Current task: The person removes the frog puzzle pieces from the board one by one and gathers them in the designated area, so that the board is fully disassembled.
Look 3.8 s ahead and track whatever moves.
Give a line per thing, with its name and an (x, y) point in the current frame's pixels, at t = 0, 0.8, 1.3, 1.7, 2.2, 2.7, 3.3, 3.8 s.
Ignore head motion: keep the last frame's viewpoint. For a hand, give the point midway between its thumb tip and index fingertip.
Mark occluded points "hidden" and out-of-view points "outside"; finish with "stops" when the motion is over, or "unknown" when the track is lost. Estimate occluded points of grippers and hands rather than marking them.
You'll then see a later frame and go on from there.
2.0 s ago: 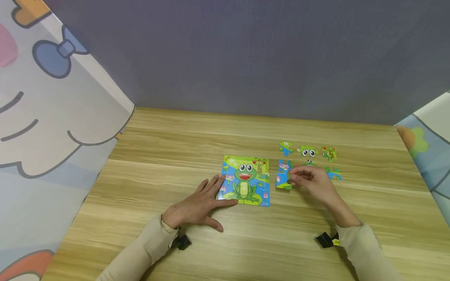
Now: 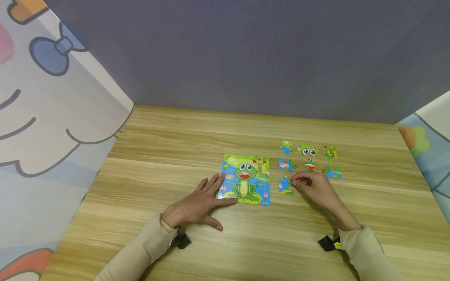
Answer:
right hand: (295, 185) (288, 182) (261, 189) (249, 192) stops

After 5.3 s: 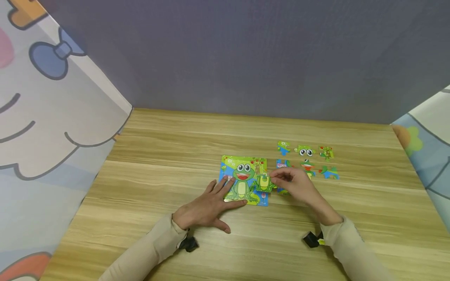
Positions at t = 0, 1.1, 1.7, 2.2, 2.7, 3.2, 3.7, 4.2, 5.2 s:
green frog belly and legs puzzle piece: (264, 184) (301, 184) (308, 188) stops
right hand: (272, 182) (311, 182) (320, 186) (321, 189) (321, 189) (321, 188) (314, 186) (291, 184) (257, 187)

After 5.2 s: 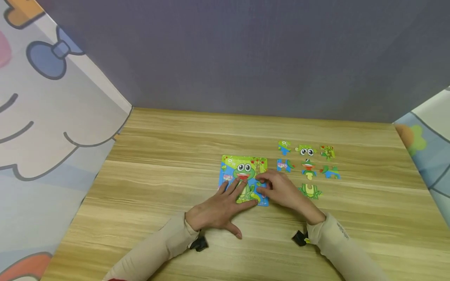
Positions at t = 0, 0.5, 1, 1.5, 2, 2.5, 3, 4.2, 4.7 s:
blue corner puzzle piece with pink flower bud: (261, 196) (261, 196) (261, 196) (260, 196) (259, 195) (259, 195) (259, 194) (277, 178) (298, 180)
right hand: (257, 187) (258, 188) (256, 190) (257, 191) (260, 188) (262, 189) (263, 189) (284, 171) (306, 174)

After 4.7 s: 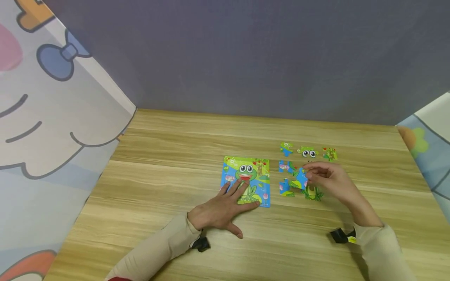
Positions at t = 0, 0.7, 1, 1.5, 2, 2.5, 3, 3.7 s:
blue corner puzzle piece with pink flower bud: (300, 181) (319, 183) (330, 185) (341, 195) stops
right hand: (308, 175) (328, 178) (341, 182) (352, 189) (349, 193) stops

